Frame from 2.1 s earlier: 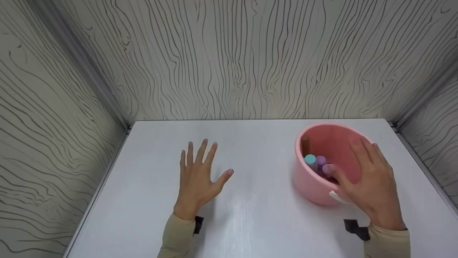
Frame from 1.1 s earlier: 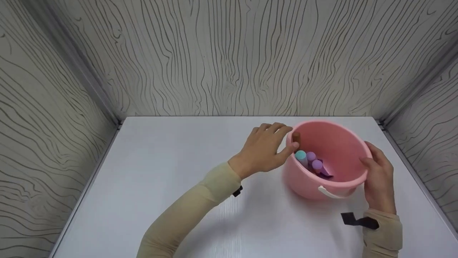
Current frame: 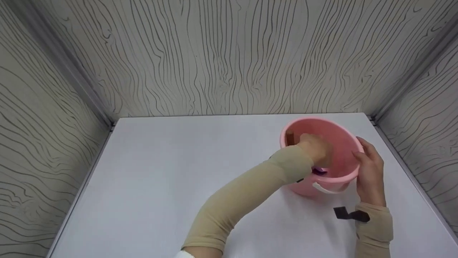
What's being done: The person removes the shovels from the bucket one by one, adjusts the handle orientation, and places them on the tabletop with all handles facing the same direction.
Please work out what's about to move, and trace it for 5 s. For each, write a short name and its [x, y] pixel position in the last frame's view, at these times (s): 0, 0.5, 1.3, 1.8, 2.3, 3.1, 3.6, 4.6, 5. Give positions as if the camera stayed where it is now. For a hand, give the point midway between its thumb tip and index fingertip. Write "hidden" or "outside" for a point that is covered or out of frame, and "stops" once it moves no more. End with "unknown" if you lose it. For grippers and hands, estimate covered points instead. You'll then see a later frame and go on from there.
purple shovel with pink handle: hidden hidden hidden hidden [323, 145] [310, 139] [308, 133] [282, 128] [271, 127]
left hand: [324, 169] [318, 176] [315, 165] [310, 161] [317, 161] [315, 158] [312, 153] [287, 141] [274, 138]

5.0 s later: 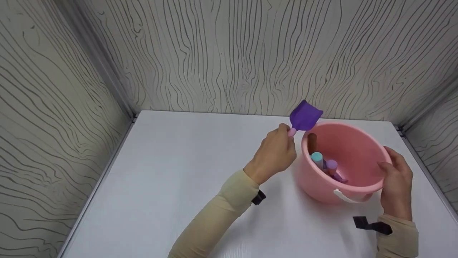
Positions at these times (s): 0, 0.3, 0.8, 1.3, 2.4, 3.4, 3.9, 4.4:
purple shovel with pink handle: [294, 130] [288, 133] [281, 140] [273, 151] [273, 165] stops
left hand: [297, 141] [292, 143] [286, 150] [278, 162] [280, 174] [281, 180] [284, 164] [309, 131]

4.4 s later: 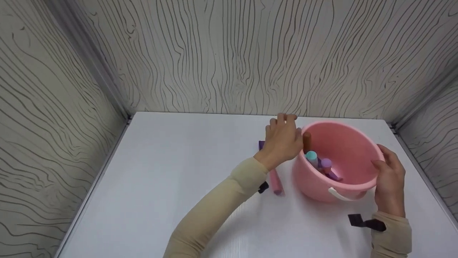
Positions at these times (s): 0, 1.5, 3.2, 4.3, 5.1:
purple shovel with pink handle: [327, 168] hidden hidden [334, 143] [310, 133]
left hand: [304, 130] [335, 183] unknown

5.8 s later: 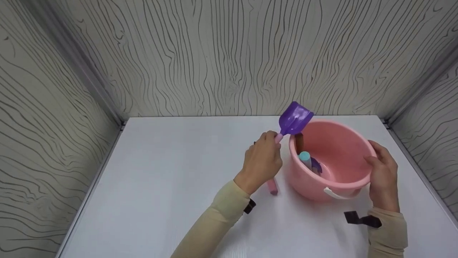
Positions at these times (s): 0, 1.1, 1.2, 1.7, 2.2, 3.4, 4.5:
purple shovel with pink handle: [281, 135] [250, 153] [248, 155] [245, 164] [245, 167] stops
left hand: [284, 148] [256, 165] [254, 167] [251, 173] [251, 177] [254, 184] [252, 180]

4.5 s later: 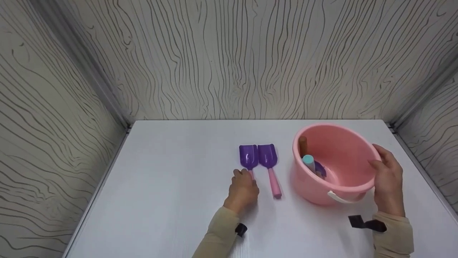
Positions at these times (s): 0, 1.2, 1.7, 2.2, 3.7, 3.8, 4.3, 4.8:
yellow shovel with brown handle: [303, 148] hidden hidden hidden hidden hidden [308, 140] [305, 134]
left hand: [256, 183] [315, 138] [324, 150] [320, 157] [314, 154] [315, 153] [317, 142] [313, 141]

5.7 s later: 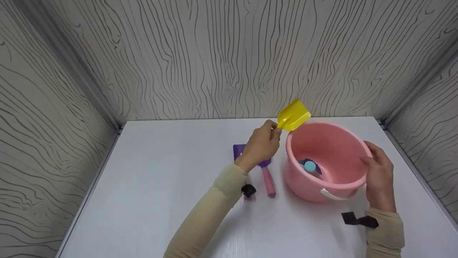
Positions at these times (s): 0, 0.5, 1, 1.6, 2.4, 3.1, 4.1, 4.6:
yellow shovel with brown handle: [278, 128] [263, 140] [242, 153] [231, 162] [224, 169] stops
left hand: [286, 137] [271, 148] [252, 159] [240, 167] [233, 174] [233, 175] [237, 184] [234, 184]

